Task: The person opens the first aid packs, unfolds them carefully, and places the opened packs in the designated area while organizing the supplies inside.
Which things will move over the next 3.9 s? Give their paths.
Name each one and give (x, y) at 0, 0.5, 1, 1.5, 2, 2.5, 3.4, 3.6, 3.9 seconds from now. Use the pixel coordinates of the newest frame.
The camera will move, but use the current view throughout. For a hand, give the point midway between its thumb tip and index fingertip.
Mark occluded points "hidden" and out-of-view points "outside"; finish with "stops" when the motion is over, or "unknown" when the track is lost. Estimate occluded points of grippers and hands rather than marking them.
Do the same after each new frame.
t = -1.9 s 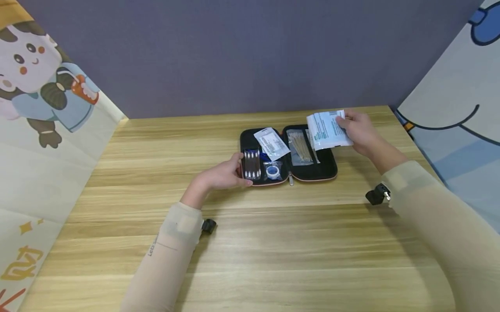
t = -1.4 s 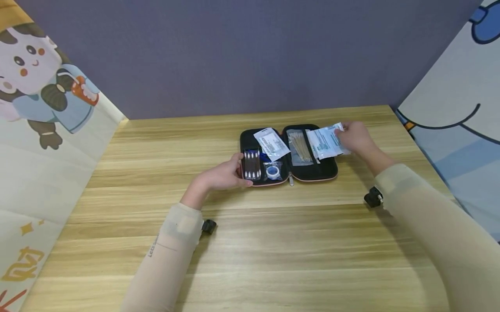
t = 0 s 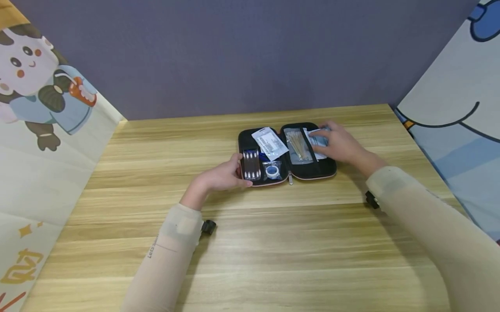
stack of white and teal packets: (319, 144) (322, 148) (325, 150) (325, 151) (326, 148) (329, 155) (333, 161) stops
right hand: (314, 141) (316, 144) (319, 148) (317, 150) (321, 141) (319, 151) (314, 147) stops

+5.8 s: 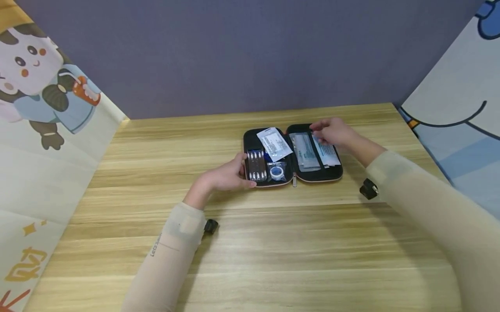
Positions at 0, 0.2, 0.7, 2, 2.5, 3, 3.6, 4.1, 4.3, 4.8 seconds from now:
stack of white and teal packets: (319, 151) (317, 150) (311, 148) (313, 140) (312, 138) (307, 141) stops
white printed sachet: (275, 144) (275, 144) (275, 144) (275, 144) (275, 144) (273, 142) (284, 130) (325, 130) (325, 137) (324, 144)
right hand: (315, 131) (319, 143) (319, 153) (321, 147) (310, 135) (277, 142) (291, 125) (335, 126) (336, 134) (332, 143)

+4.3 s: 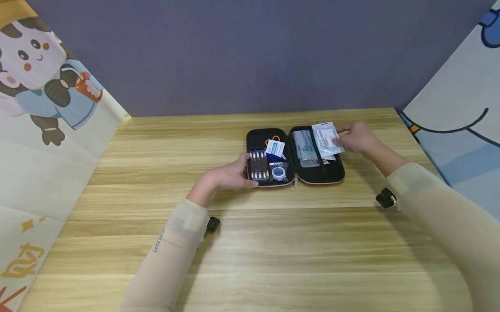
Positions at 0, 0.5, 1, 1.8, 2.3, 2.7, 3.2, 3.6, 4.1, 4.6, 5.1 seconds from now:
white printed sachet: (327, 140) (327, 147) (319, 145) (315, 145) (323, 139) stops
pack of brown iodine swabs: (259, 166) (259, 166) (259, 166) (259, 166) (259, 166) (259, 166) (260, 165) (259, 164) (260, 164) (271, 151) (280, 156)
right hand: (338, 136) (333, 146) (323, 138) (318, 129) (286, 139) (270, 150) (267, 159) (269, 157) (267, 159) (282, 154) (289, 159)

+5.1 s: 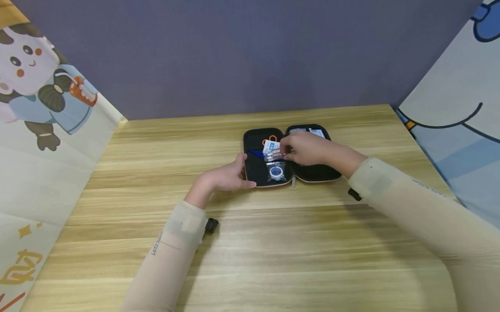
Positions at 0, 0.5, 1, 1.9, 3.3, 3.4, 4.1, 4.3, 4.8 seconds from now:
pack of brown iodine swabs: (277, 156) (302, 151) (334, 158) (327, 169) (317, 170) (311, 172) stops
right hand: (286, 158) (306, 148) (346, 154) (338, 166) (323, 161) (315, 154) (275, 145) (274, 148) (269, 138)

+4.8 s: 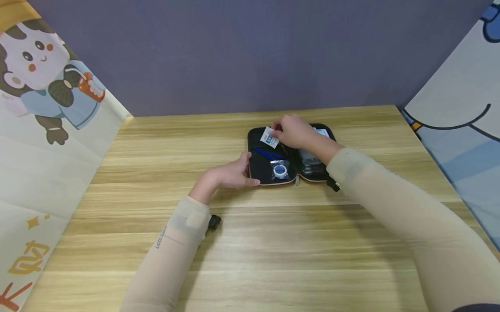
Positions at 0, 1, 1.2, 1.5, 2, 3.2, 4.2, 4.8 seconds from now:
small white and blue wipe packet: (270, 137) (269, 153) (268, 154) (266, 153) (266, 157) (266, 168) (267, 163) (267, 175)
right hand: (273, 136) (270, 146) (268, 148) (268, 147) (268, 154) (268, 167) (270, 154) (271, 165)

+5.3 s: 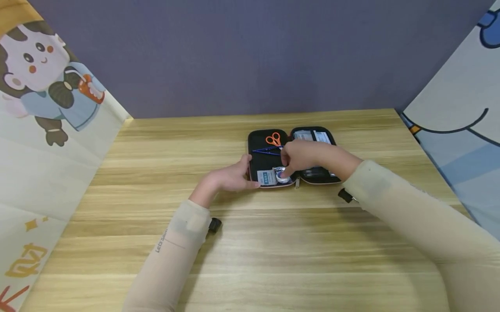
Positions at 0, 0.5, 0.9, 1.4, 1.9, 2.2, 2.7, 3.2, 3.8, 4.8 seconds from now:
wrapped medical tape roll: (282, 175) (279, 176) (279, 165) (278, 158) (281, 170) (283, 173) stops
right hand: (286, 173) (283, 175) (281, 161) (281, 156) (284, 165) (281, 168) (283, 170) (281, 150) (285, 156) (286, 159)

